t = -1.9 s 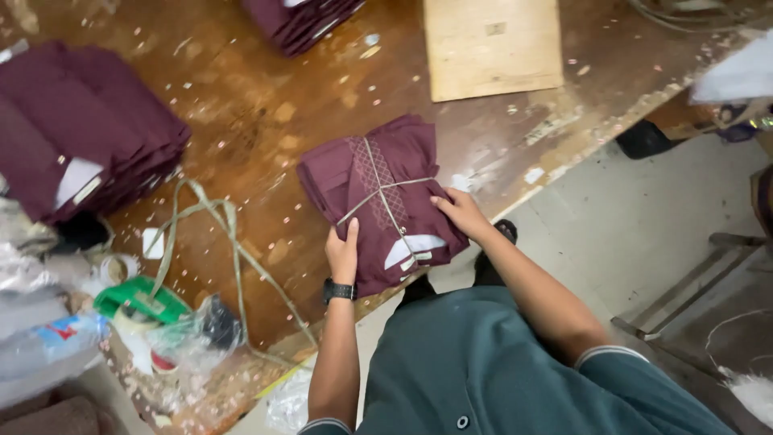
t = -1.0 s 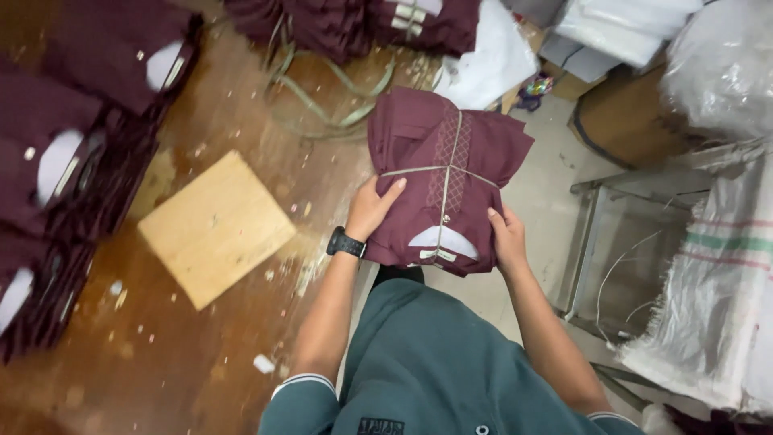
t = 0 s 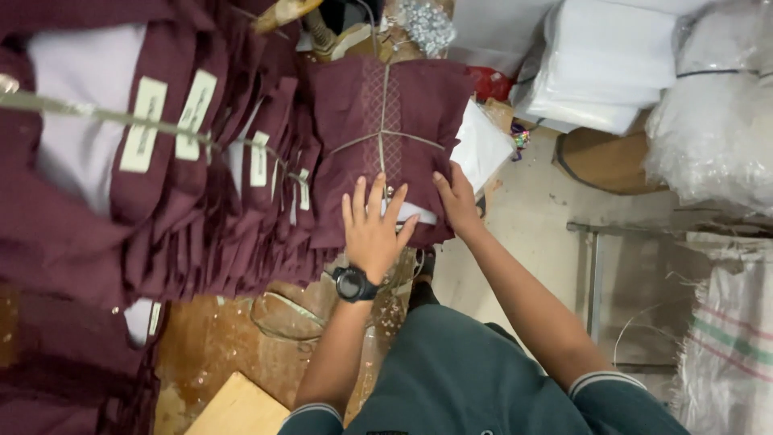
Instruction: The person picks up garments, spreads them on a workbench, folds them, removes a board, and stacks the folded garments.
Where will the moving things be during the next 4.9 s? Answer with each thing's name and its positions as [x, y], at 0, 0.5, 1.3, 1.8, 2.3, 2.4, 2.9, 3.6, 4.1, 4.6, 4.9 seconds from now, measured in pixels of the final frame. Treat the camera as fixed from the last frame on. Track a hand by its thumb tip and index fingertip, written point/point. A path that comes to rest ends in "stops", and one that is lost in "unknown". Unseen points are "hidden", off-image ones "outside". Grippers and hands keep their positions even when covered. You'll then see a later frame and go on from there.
tied bundle of maroon shirts: [384, 147] [574, 173] [574, 173] hidden hidden hidden hidden hidden hidden hidden hidden
left hand: [417, 214]/[404, 186] [551, 281]/[563, 261] [598, 358]/[606, 352] outside outside outside outside outside outside outside outside
right hand: [435, 171]/[439, 159] [619, 247]/[618, 229] [604, 400]/[583, 404] outside outside outside outside outside [403, 419]/[394, 423] outside outside

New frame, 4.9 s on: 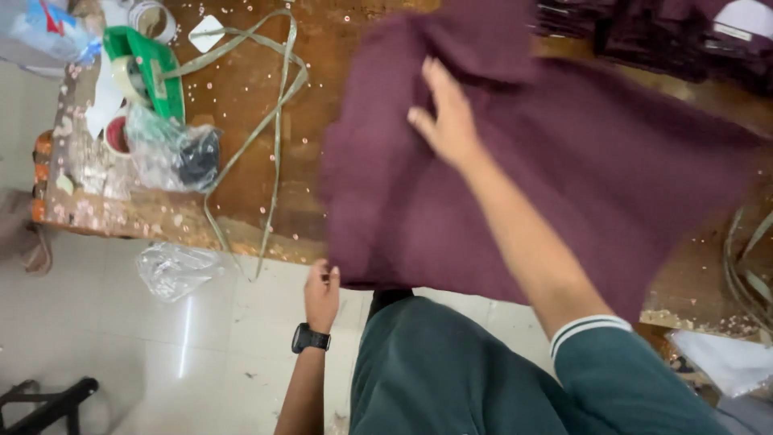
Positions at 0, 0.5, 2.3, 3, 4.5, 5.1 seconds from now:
maroon shirt: [519, 175] [451, 130] [458, 175] [458, 175] [506, 172] [510, 129]
wooden folding board: [616, 155] [616, 155] [661, 137] [346, 180] [288, 174] [288, 174]
left hand: [334, 269]/[327, 261] [346, 150]/[335, 129] [336, 236]/[324, 225] [275, 221]/[268, 207] [339, 177]/[328, 161] [395, 172]/[394, 175]
right hand: [412, 112]/[428, 66] [538, 196]/[566, 183] [729, 161]/[740, 144] [410, 199]/[410, 177] [557, 243]/[572, 237] [618, 198]/[645, 197]

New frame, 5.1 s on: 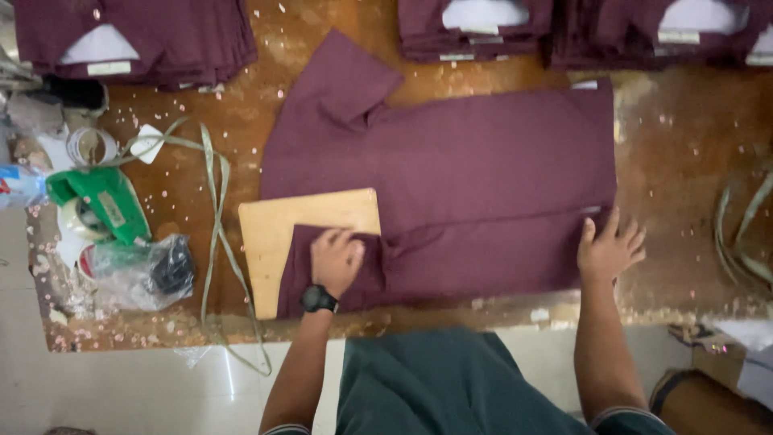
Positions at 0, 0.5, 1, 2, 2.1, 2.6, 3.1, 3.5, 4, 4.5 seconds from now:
maroon shirt: [459, 193] [447, 185] [433, 251] [441, 247] [440, 240] [417, 255] [386, 267] [336, 268] [300, 272] [291, 300]
wooden folding board: [302, 236] [302, 236] [302, 236] [302, 236] [302, 236] [302, 236] [302, 236] [302, 236] [263, 250] [358, 281]
left hand: [359, 247]/[360, 246] [294, 121]/[289, 125] [292, 288]/[289, 283] [575, 312]/[576, 284] [591, 301]/[601, 276] [487, 300]/[484, 293] [516, 315]/[488, 288] [396, 290]/[389, 281] [291, 317]/[292, 317] [308, 365]/[298, 362]
right hand: [589, 220]/[618, 210] [563, 114]/[563, 103] [597, 270]/[598, 253] [602, 181]/[615, 161] [596, 181]/[602, 170] [485, 216]/[474, 197] [526, 254]/[508, 249] [360, 274]/[364, 261] [277, 225]/[276, 198] [349, 253]/[345, 239]

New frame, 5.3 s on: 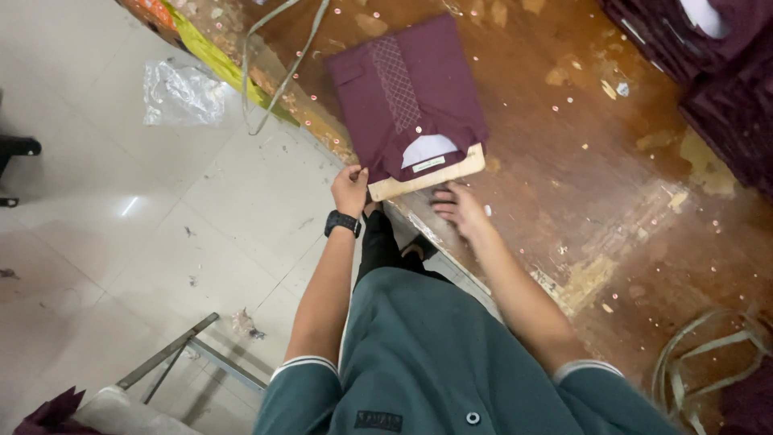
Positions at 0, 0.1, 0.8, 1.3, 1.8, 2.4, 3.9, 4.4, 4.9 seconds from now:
maroon shirt: [405, 103] [405, 99] [405, 105] [426, 130] outside outside stops
wooden folding board: [429, 176] [438, 171] [588, 134] outside stops
left hand: [363, 168]/[359, 167] [373, 175]/[366, 173] [362, 166]/[357, 166] [384, 167]/[384, 145] outside outside [290, 394]/[268, 386] outside outside
right hand: [450, 180]/[446, 184] [440, 175]/[440, 179] [544, 171]/[555, 166] [467, 150]/[465, 138] outside outside [299, 360]/[285, 352] outside/[144, 425] outside/[63, 420]

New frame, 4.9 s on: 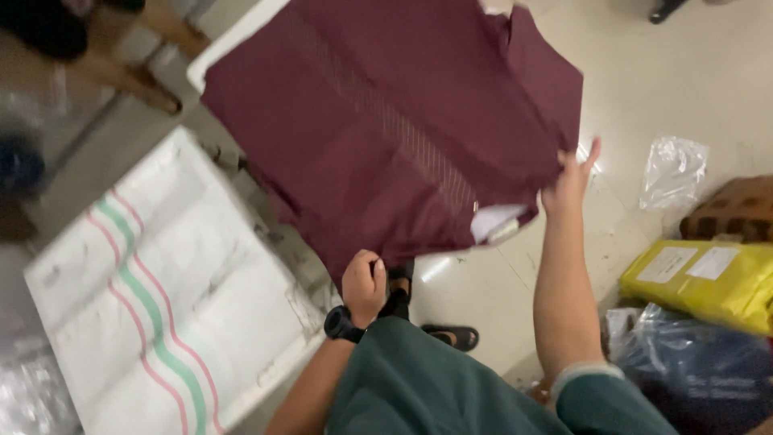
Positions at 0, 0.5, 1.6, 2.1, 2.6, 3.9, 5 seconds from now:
maroon shirt: [393, 133] [679, 327] outside outside outside outside outside
left hand: [379, 261]/[378, 257] [637, 282]/[630, 280] outside outside outside outside outside
right hand: [557, 153]/[595, 140] outside outside outside outside outside outside

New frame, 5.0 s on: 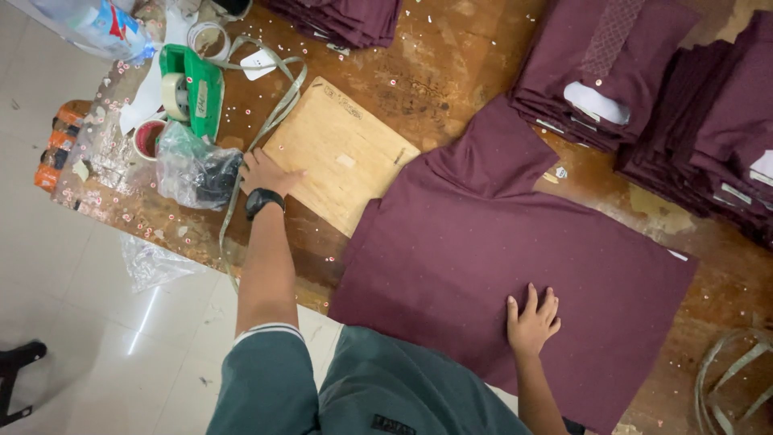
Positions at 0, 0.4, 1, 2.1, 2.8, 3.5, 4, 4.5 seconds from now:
maroon shirt: [507, 278] [507, 278] [507, 278] [507, 278] [519, 281] [530, 322] [536, 278] [524, 275]
wooden folding board: [338, 155] [318, 125] [405, 220] [402, 248] [388, 233] stops
left hand: [306, 173]/[256, 151] [258, 133]/[239, 121] [328, 252]/[319, 241] [344, 265]/[332, 259] [343, 324]/[325, 301] [357, 340]/[347, 313] [407, 259]/[397, 228] [453, 301]/[462, 283]
right hand: [511, 299]/[532, 287] [510, 298]/[530, 285] [470, 275]/[461, 262] outside [521, 383]/[506, 368] outside [532, 352]/[554, 347] [614, 410]/[644, 430]

